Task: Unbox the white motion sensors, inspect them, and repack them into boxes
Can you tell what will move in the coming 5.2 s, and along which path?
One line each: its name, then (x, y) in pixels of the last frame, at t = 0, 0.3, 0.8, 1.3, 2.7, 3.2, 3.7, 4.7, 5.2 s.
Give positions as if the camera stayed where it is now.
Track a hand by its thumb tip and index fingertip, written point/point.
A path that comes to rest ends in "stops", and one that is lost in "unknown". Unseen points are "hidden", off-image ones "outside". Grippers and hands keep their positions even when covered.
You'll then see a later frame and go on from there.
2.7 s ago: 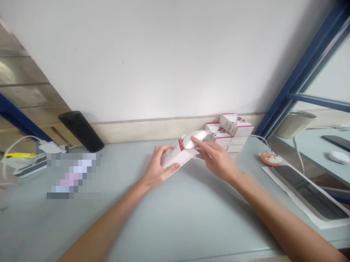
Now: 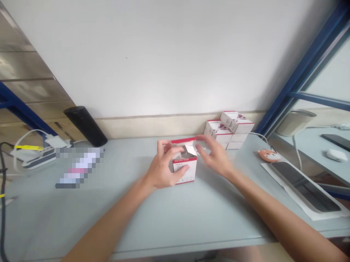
white and red cardboard box: (185, 165) (184, 165) (184, 164) (184, 160) (188, 158) (188, 159) (189, 158) (187, 164) (187, 165)
small white mounting bracket: (202, 153) (203, 154) (183, 163) (183, 160) (186, 153) hidden hidden hidden hidden
left hand: (185, 166)/(184, 152) (185, 164)/(174, 150) (190, 170)/(185, 164) (190, 169)/(186, 159) (189, 166)/(191, 153) (191, 167)/(194, 162) (190, 167)/(193, 160) (180, 150)/(179, 142) (180, 154)/(184, 147)
right hand: (198, 147)/(195, 140) (198, 153)/(197, 154) (194, 168)/(188, 171) (194, 157)/(190, 160) (203, 151)/(203, 151) (198, 150)/(200, 145) (197, 148)/(198, 147) (196, 147)/(195, 138) (196, 150)/(193, 149)

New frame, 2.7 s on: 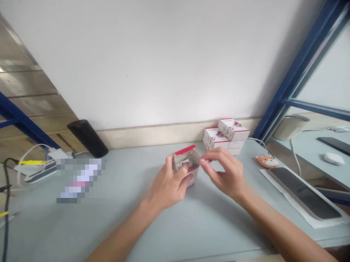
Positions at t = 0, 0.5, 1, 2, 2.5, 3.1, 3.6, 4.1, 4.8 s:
white and red cardboard box: (187, 168) (187, 169) (188, 169) (186, 175) stops
left hand: (188, 176)/(190, 164) (190, 178)/(193, 172) (189, 177)/(192, 171) (179, 161)/(178, 152) (179, 165)/(183, 157) (178, 165)/(183, 160) (178, 164)/(183, 160) (176, 162)/(181, 158) (180, 165)/(184, 158)
right hand: (201, 162)/(201, 162) (196, 160)/(198, 156) (196, 159)/(197, 157) (194, 158)/(193, 149) (194, 161)/(191, 160) stops

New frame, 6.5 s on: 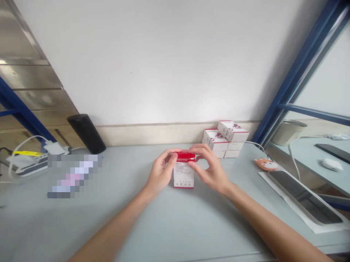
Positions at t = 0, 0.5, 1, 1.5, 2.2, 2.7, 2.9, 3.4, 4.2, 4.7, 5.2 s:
white and red cardboard box: (184, 172) (183, 171) (187, 172) (187, 171) (186, 170) (163, 151) (150, 147) (151, 157) (149, 150) stops
white and red cardboard box: (215, 140) (215, 140) (215, 140) (215, 140) (215, 140) (215, 140) (215, 140) (215, 140) (214, 140) (187, 153) (184, 159)
left hand: (178, 154)/(182, 152) (174, 149)/(180, 151) (181, 158)/(186, 156) (178, 159)/(184, 158) (183, 167)/(185, 157) (158, 148)/(156, 143) (158, 151)/(157, 146) (146, 165)/(151, 148) (146, 157)/(151, 146) (184, 174)/(190, 171) (180, 161)/(172, 154)
right hand: (189, 163)/(186, 153) (189, 168)/(187, 152) (197, 161)/(192, 155) (195, 163)/(192, 153) (196, 161)/(192, 160) (194, 159)/(193, 141) (197, 156)/(196, 142) (206, 152)/(201, 143) (214, 150)/(208, 140) (196, 153)/(197, 146) (192, 169)/(189, 150)

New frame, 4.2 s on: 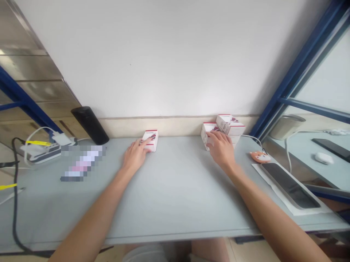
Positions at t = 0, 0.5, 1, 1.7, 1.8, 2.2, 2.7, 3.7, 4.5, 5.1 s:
white and red cardboard box: (211, 132) (184, 145) (181, 150) (196, 158) (194, 160) (189, 158) (175, 151) (171, 149) (170, 147) (177, 151)
left hand: (147, 148)/(151, 138) (181, 163)/(186, 161) (177, 152)/(170, 145) (181, 166)/(188, 160) (181, 168)/(195, 168) (185, 167)/(191, 160) (176, 158)/(181, 154) (177, 155)/(180, 150) (174, 153)/(177, 147) (180, 161)/(186, 159)
right hand: (210, 143)/(206, 133) (192, 144)/(194, 138) (188, 159)/(186, 142) (199, 141)/(200, 153) (195, 141)/(192, 148) (189, 157)/(188, 142) (189, 153)/(185, 147) (193, 153)/(185, 146) (198, 151)/(196, 151) (190, 149)/(186, 145)

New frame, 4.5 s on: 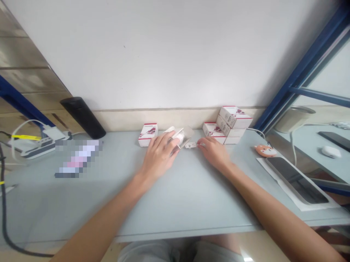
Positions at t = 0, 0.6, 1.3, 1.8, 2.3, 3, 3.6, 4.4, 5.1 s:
white and red cardboard box: (171, 141) (178, 145) (174, 139) (170, 138) (169, 133) (176, 135) stops
white motion sensor: hidden hidden (210, 132) (202, 138) (202, 138) (195, 146) (187, 143) (192, 147) (185, 153)
clear plastic bag: hidden hidden (215, 131) (206, 137) (205, 138) (198, 145) (191, 141) (197, 143) hidden
left hand: (176, 147)/(179, 141) (182, 155)/(189, 153) (172, 143)/(162, 122) (173, 147)/(157, 122) (169, 146)/(161, 124) (183, 157)/(187, 143) (178, 145)/(184, 144) (182, 151)/(190, 150) (184, 162)/(187, 148)
right hand: (201, 145)/(198, 145) (193, 143)/(189, 139) (239, 124)/(236, 126) (222, 129)/(222, 130) (222, 129)/(222, 130) (210, 133)/(210, 137) (203, 133)/(204, 134) (213, 135)/(215, 132) unknown

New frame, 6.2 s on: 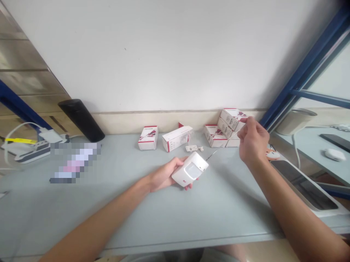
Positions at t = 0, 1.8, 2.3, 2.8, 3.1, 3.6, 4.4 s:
white motion sensor: (190, 170) (187, 174) (180, 166) (179, 162) (172, 155) (176, 158) (178, 160)
clear plastic bag: (198, 137) (198, 137) (198, 137) (198, 137) (197, 136) (205, 132) (202, 140)
left hand: (185, 163)/(199, 165) (179, 166)/(192, 163) (177, 151)/(190, 163) (176, 149)/(188, 158) (169, 145)/(180, 149) (172, 147)/(183, 153) (175, 150)/(185, 156)
right hand: (248, 115)/(238, 123) (277, 118)/(259, 128) (210, 138)/(204, 144) (197, 152)/(189, 145) (198, 145)/(192, 130) (215, 127)/(216, 123) (209, 130)/(204, 132)

